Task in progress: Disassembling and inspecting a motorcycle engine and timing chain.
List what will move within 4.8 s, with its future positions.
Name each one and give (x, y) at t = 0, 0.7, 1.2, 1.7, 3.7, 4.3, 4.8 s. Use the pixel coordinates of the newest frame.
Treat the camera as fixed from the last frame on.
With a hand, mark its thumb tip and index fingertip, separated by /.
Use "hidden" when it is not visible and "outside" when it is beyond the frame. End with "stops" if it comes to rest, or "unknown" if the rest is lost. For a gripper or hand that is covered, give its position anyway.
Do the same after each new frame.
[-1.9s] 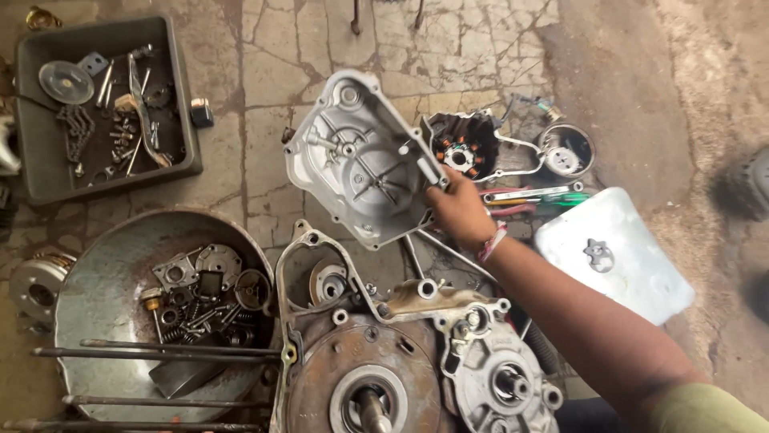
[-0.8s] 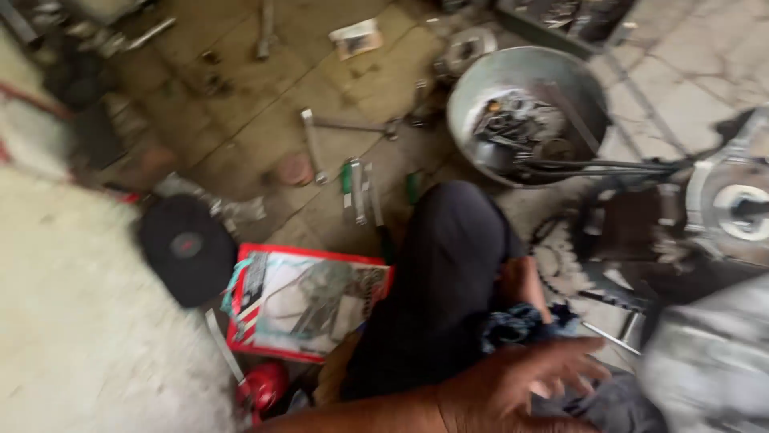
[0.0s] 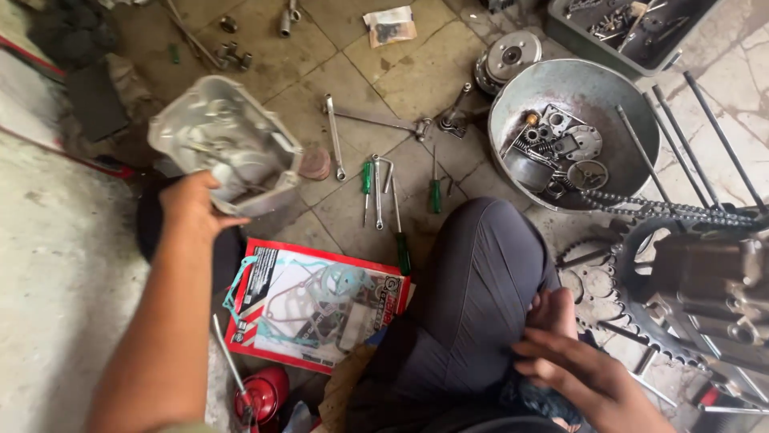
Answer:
silver engine side cover: (228, 144) (217, 156) (220, 172) (240, 165) stops
round silver clutch hub plate: (513, 55) (513, 55) (513, 55) (513, 55) (522, 78) (518, 52) (501, 76)
left hand: (220, 174)/(220, 169) (216, 179)/(208, 178) (183, 172)/(195, 178) (506, 163)/(471, 145) (535, 101)/(511, 56) (518, 54)/(495, 44) (499, 63)/(476, 67)
right hand: (548, 367)/(529, 333) (571, 366)/(560, 352) (574, 370)/(553, 355) (575, 367)/(556, 367) (508, 350)/(503, 363) unknown

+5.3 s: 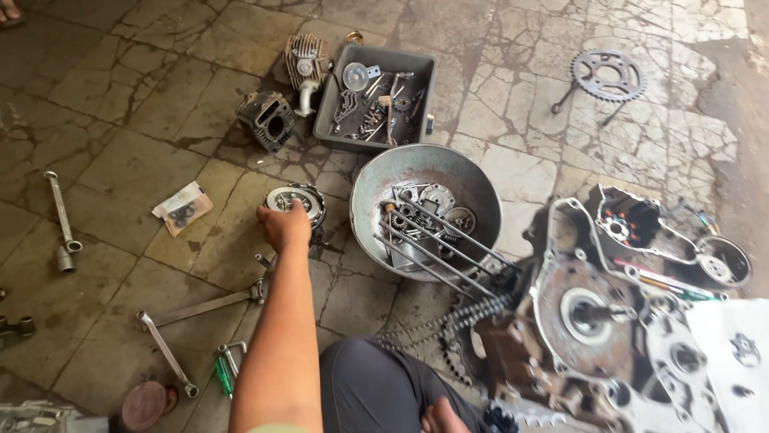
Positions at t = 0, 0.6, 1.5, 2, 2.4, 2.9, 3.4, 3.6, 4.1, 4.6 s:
round silver clutch hub plate: (292, 202) (302, 190) stops
blue patterned rag: hidden outside (467, 427) (468, 428) outside outside outside outside outside outside
short steel screwdriver bit: hidden hidden hidden hidden hidden (574, 132) (574, 132) (578, 241) (716, 240) (642, 321)
left hand: (298, 203)/(260, 210) (422, 418)/(388, 370) outside/(504, 428) unknown

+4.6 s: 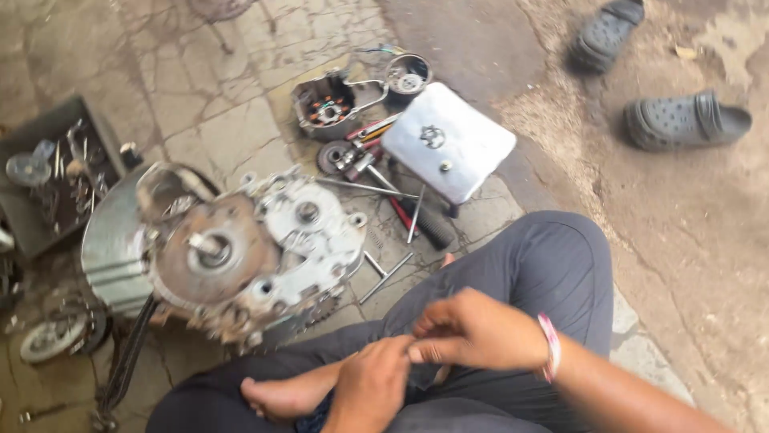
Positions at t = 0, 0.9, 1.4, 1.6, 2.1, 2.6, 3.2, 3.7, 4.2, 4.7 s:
short steel screwdriver bit: (327, 225) (365, 345) (316, 336) (244, 321) (252, 234) (256, 230) (260, 236) (259, 243) (256, 237) (259, 244)
long T-handle socket wrench: (375, 189) (376, 191) (358, 217) (369, 275) (507, 177) (337, 50) (268, 100) (275, 98) (279, 94) (250, 114)
left hand: (406, 361)/(408, 339) (361, 354)/(351, 349) (294, 348)/(293, 345) (211, 343)/(213, 324) (208, 287)/(196, 273) (218, 279)/(209, 265) (215, 285)/(209, 266) (214, 288)/(209, 269) (213, 289)/(202, 264) (211, 291)/(208, 271)
right hand: (417, 350)/(422, 334) (397, 210)/(395, 201) (381, 252)/(386, 223) (412, 242)/(387, 224) (252, 366)/(242, 387) (249, 363)/(241, 392) (249, 365)/(240, 395) (253, 367)/(247, 392) (260, 360)/(252, 386) (258, 355)/(253, 384)

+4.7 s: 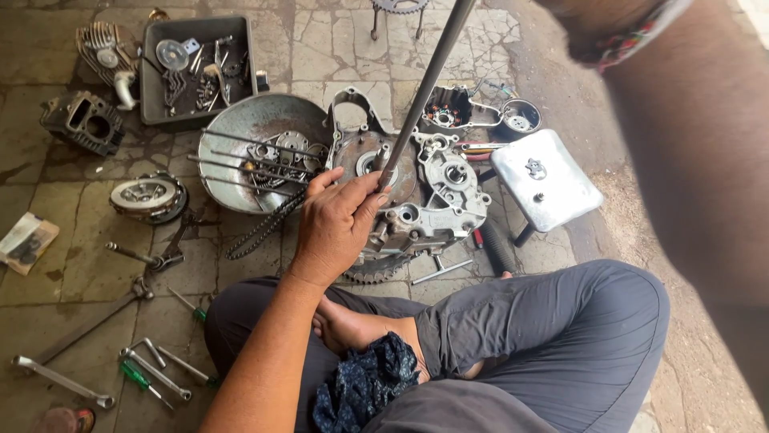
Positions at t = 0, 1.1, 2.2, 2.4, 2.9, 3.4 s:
short steel screwdriver bit: (382, 186) (389, 208) (384, 205) (381, 211) (400, 214) (417, 221)
long T-handle socket wrench: (429, 78) (478, 78) (473, 77) (485, 64) (530, 103) (551, 149)
left hand: (381, 193)/(383, 178) (348, 251)/(320, 160) (351, 249)/(318, 160) (346, 252)/(312, 162) (340, 258)/(307, 161) (339, 254)/(302, 161)
right hand: (313, 288)/(295, 313) (322, 301)/(313, 322) (322, 306)/(322, 328) (321, 304)/(320, 328) (318, 304)/(309, 329) (325, 319)/(317, 335)

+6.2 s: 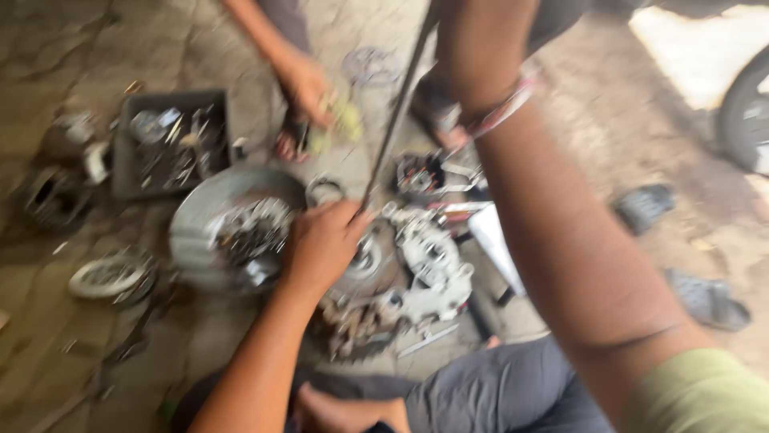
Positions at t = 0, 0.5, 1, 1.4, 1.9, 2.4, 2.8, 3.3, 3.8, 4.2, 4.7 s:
long T-handle socket wrench: (400, 106) (405, 113) (408, 118) (406, 117) (402, 128) (376, 107) (386, 132) (384, 151) (387, 134) (381, 130) (548, 429)
left hand: (371, 213)/(359, 212) (368, 216)/(358, 213) (367, 212)/(358, 208) (365, 213)/(356, 209) (363, 214)/(355, 208) (360, 209)/(351, 207) (363, 209)/(355, 208) (363, 209)/(356, 203) (360, 210)/(352, 209) (376, 207)/(366, 200) outside

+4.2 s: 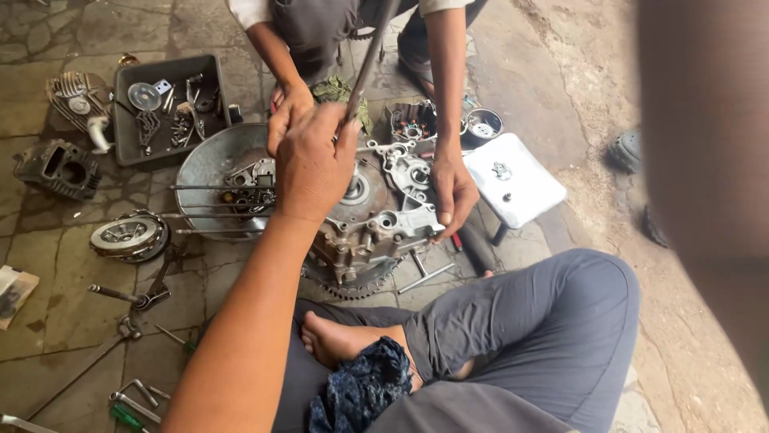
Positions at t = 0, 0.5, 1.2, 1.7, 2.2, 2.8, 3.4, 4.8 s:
blue patterned rag: (361, 387) (361, 387) (361, 387) (366, 393) (381, 389) (396, 352) (398, 336) (398, 336)
long T-handle socket wrench: (368, 66) (532, 333) (148, 369) (130, 364) (129, 356) stops
left hand: (361, 128)/(352, 123) (417, 380)/(393, 356) (168, 352)/(181, 378) (159, 372)/(135, 378) (349, 368)/(330, 344) (400, 353)/(382, 322) (331, 410)/(288, 380) outside
right hand: (310, 315)/(301, 333) (308, 322)/(303, 348) outside/(317, 420) (399, 383)/(390, 355) (385, 371)/(380, 364) (434, 330)/(430, 318) (461, 279)/(464, 271) (384, 315)/(379, 319)

